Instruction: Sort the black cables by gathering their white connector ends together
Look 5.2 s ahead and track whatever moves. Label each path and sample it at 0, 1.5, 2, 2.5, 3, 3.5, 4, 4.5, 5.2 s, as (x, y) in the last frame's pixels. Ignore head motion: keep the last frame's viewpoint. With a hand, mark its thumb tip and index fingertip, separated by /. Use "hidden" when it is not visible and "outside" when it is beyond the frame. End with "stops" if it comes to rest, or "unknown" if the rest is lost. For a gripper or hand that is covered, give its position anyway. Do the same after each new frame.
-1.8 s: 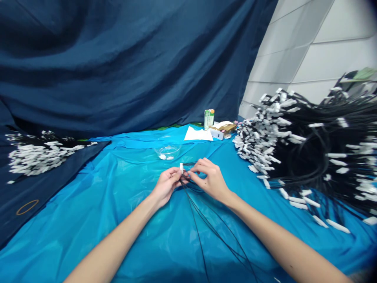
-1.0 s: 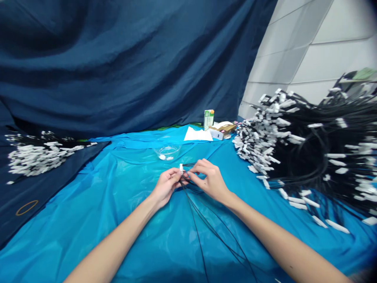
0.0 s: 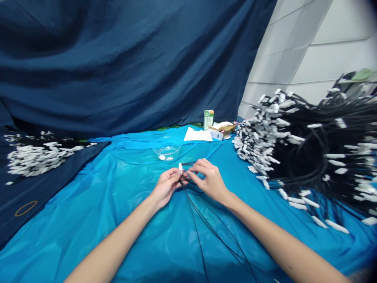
black wire harness with white connectors: (189, 178) (184, 172) (183, 171) (184, 171) (184, 171) (186, 172) stops
left hand: (183, 173)/(184, 173) (174, 168)/(178, 168) (174, 168)/(178, 168) stops
right hand: (189, 173)/(188, 174) (188, 180)/(185, 180) (184, 187)/(180, 187) (183, 192)/(180, 190) (186, 192)/(179, 191) (184, 189)/(180, 187) (188, 183)/(182, 181) (214, 148)/(207, 144) (196, 165)/(194, 165)

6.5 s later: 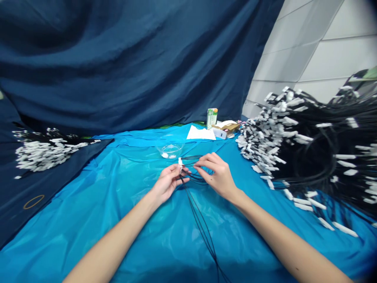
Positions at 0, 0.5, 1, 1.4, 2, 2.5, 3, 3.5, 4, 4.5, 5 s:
right hand: (197, 168)/(195, 167) (193, 173)/(191, 172) (194, 173)/(191, 171) (189, 186)/(182, 185) (206, 157)/(200, 156) (225, 144)/(223, 138) (194, 170)/(194, 173) (194, 171)/(194, 173) (193, 171)/(193, 173) (192, 172)/(191, 175) (190, 181)/(183, 178)

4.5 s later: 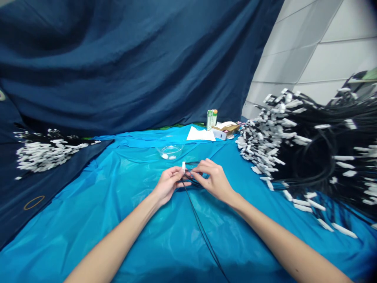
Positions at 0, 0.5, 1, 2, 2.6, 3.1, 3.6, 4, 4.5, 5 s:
black wire harness with white connectors: (192, 178) (188, 172) (190, 170) (193, 170) (191, 170) (191, 170) (192, 176) (193, 177) (188, 165) (195, 169)
left hand: (185, 171)/(187, 172) (182, 167)/(182, 168) (182, 167)/(183, 169) (180, 167)/(183, 168) (180, 166)/(182, 168) (182, 168)/(182, 170) (185, 171)/(185, 172) (187, 172)/(187, 173) (177, 166)/(179, 167) (179, 168)/(181, 167)
right hand: (192, 173)/(191, 176) (190, 182)/(183, 179) (188, 189)/(183, 187) (217, 150)/(214, 141) (197, 168)/(197, 169) (197, 169)/(197, 170) (193, 172)/(192, 173) (193, 174)/(191, 175) (187, 191)/(180, 193) (220, 148)/(217, 141)

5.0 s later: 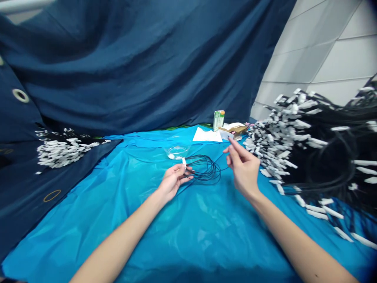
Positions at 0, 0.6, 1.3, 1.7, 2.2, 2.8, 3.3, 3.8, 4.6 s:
left hand: (186, 167)/(188, 167) (189, 168)/(188, 169) (189, 169)/(189, 169) (189, 169)/(189, 169) (193, 172)/(193, 172) (194, 173)/(193, 174) (192, 171)/(193, 172) (189, 168)/(191, 171) (191, 168)/(191, 166)
right hand: (228, 149)/(225, 141) (203, 169)/(203, 171) (203, 170)/(203, 173) (203, 170)/(203, 173) (200, 174)/(198, 175) (199, 175)/(197, 176) (200, 172)/(198, 172) (202, 170)/(199, 169) (207, 164)/(205, 163)

